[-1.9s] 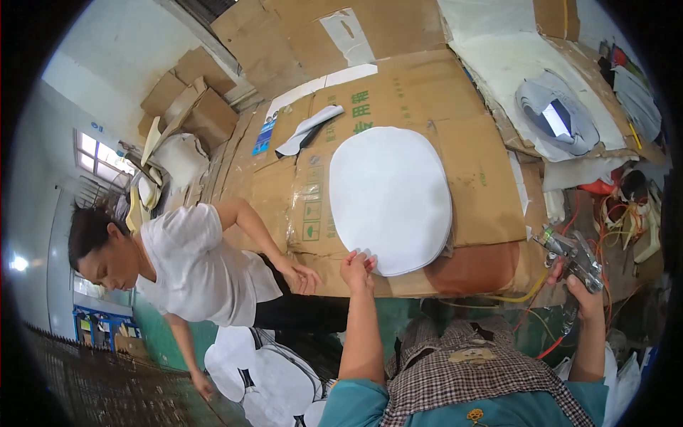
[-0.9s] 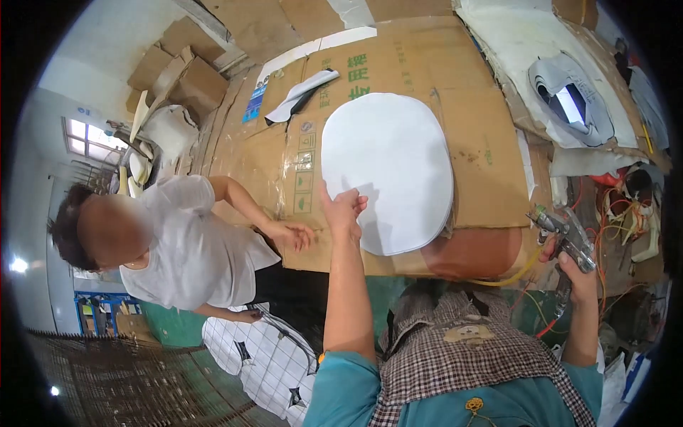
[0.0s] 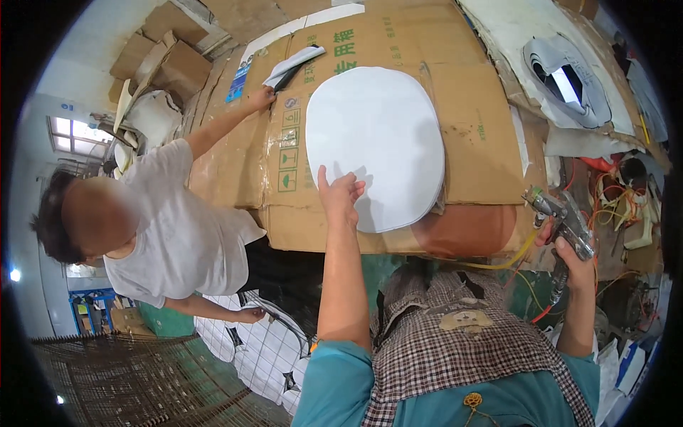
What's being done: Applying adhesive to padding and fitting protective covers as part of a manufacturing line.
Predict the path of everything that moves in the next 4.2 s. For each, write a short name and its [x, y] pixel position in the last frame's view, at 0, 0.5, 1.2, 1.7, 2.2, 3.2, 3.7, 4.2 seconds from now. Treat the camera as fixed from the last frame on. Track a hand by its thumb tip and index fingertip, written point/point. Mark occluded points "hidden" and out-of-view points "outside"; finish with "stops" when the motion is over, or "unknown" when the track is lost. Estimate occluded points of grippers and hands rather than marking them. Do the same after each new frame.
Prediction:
metal spray gun: [563, 220] [528, 165] hidden hidden hidden hidden [476, 189] [476, 189]
black and white oval fabric cover: [292, 68] [292, 68] [292, 68] [292, 68] [292, 68] [299, 170] [331, 160] [350, 157]
left hand: [352, 178]/[323, 171] [306, 188]/[278, 182] [193, 227]/[172, 220] [150, 314]/[142, 300] [189, 290]/[169, 286] [286, 254]/[263, 254] [329, 235]/[305, 232] [358, 221]/[346, 214]
right hand: [558, 240]/[552, 220] [520, 175]/[530, 152] [357, 98]/[351, 73] [285, 125]/[271, 103] [280, 167]/[261, 147] [284, 239]/[287, 228] [302, 198]/[314, 191] [334, 149]/[349, 170]

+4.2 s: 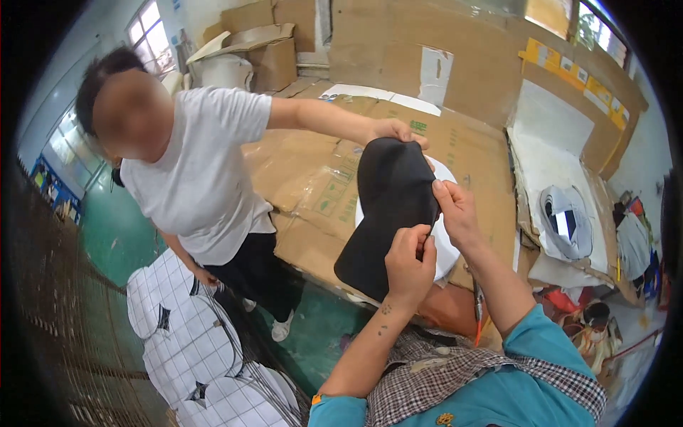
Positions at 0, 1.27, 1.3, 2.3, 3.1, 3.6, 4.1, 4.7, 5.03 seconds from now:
black and white oval fabric cover: [391, 213] [411, 245] [411, 244] [408, 235] [422, 232] [433, 222] [427, 231] [434, 222] [490, 208]
left hand: [429, 239]/[427, 227] [432, 245]/[430, 226] [432, 244]/[430, 226] [424, 226]/[416, 207] [437, 229]/[429, 209] [373, 225]/[364, 219] [356, 227]/[353, 227] [376, 221]/[371, 219] [432, 246]/[444, 221]
right hand: [436, 184]/[434, 204] [448, 208]/[450, 202] [449, 208]/[451, 202] [407, 184]/[405, 173] [437, 188]/[435, 185] [462, 240]/[465, 242] [465, 232]/[469, 229] [460, 213]/[457, 209] [520, 222]/[503, 206]

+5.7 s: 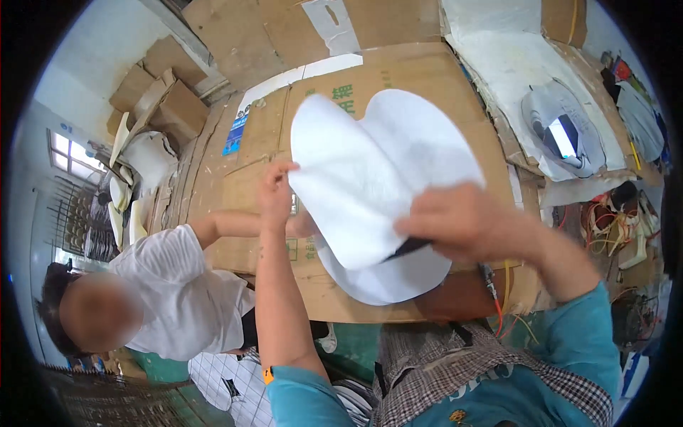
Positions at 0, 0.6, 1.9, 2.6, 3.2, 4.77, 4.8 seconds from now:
metal spray gun: [477, 235] [478, 234] [554, 303] [532, 305] [546, 322] [541, 358] [543, 358]
black and white oval fabric cover: [352, 187] [420, 214] [387, 266] [490, 273] [490, 273] [382, 227] [384, 225]
left hand: [287, 173]/[295, 170] [380, 243]/[367, 224] [401, 281]/[393, 263] [410, 245]/[413, 242] [476, 192]/[482, 185] [401, 276]/[401, 270] [401, 276]/[401, 270]
right hand: [434, 235]/[408, 230] [486, 275]/[484, 246] [544, 333]/[551, 290] [519, 327]/[528, 292] [538, 339]/[548, 307] [530, 385]/[540, 344] [531, 385]/[542, 344]

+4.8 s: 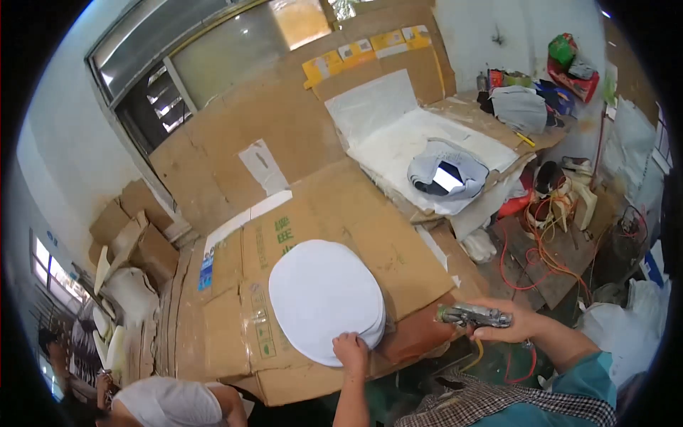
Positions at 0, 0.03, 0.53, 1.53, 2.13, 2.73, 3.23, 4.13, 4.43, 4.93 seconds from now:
metal spray gun: [477, 316] [479, 315] [480, 317] [480, 309] [508, 305] [499, 314] [483, 287] [484, 271] [477, 272] [471, 286]
black and white oval fabric cover: [326, 302] [327, 301] [327, 301] [326, 301] [326, 301] [326, 301] [325, 301] [325, 299] [325, 297] [279, 369]
left hand: [360, 339]/[357, 334] [359, 339]/[357, 335] [371, 349]/[366, 342] [385, 353]/[373, 340] [385, 354]/[373, 341] [384, 352]/[375, 342] [371, 350]/[363, 343] [326, 348]/[320, 352] [338, 343]/[333, 345] [234, 388]/[240, 353]
right hand: [479, 336]/[466, 307] [480, 336]/[467, 307] [482, 336]/[467, 308] [481, 332]/[469, 300] [506, 327]/[498, 296] [500, 332]/[488, 301] [486, 313]/[475, 286] [485, 291]/[476, 266] [480, 296]/[468, 269] [476, 302]/[461, 279]

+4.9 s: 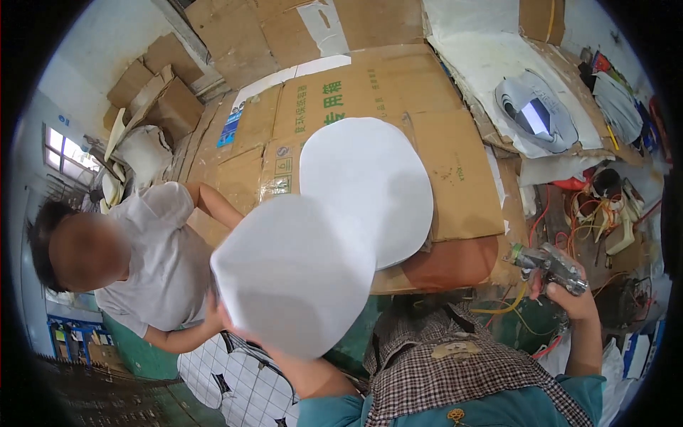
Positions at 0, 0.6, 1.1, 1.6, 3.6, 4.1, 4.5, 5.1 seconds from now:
metal spray gun: [551, 266] [552, 285] [574, 307] [556, 282] [532, 260] [468, 211] stops
black and white oval fabric cover: [296, 275] [224, 321] [192, 353] [192, 353] hidden hidden hidden hidden
white oval fabric piece: [368, 187] [368, 187] [368, 187] [368, 187] [337, 209] [314, 241] [291, 239] [271, 237]
left hand: [234, 296]/[252, 251] [185, 352]/[175, 320] [241, 324]/[247, 313] [311, 276]/[313, 272] [300, 245]/[300, 227] [343, 157]/[314, 137] [156, 329]/[144, 321] [143, 310]/[137, 307]
right hand: [550, 290]/[540, 249] [543, 310]/[542, 269] [566, 327]/[569, 286] [548, 304]/[547, 274] [522, 273]/[523, 243] [475, 206]/[477, 188] [537, 125]/[541, 115] [536, 121]/[530, 108]

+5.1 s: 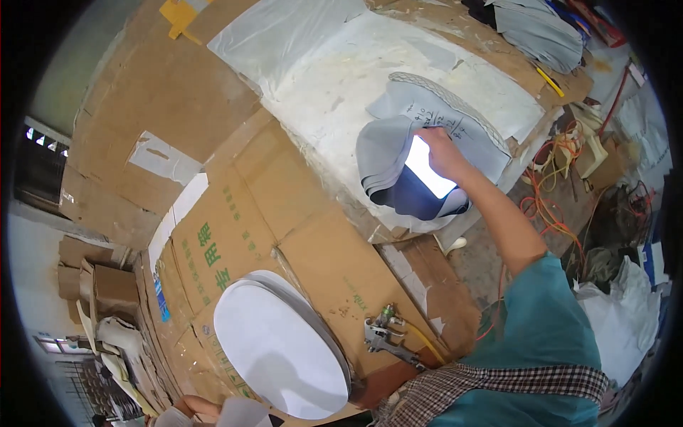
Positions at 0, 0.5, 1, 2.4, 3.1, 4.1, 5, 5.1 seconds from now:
white oval fabric piece: [243, 414] [223, 426] hidden hidden hidden hidden hidden hidden
left hand: outside outside outside outside outside outside/[199, 425] outside outside
right hand: [434, 148]/[418, 135] [435, 149]/[414, 138] [440, 157]/[421, 146] [429, 140]/[396, 131] [429, 142]/[394, 129] [423, 140]/[390, 121] [440, 158]/[411, 143] [439, 157]/[409, 143]

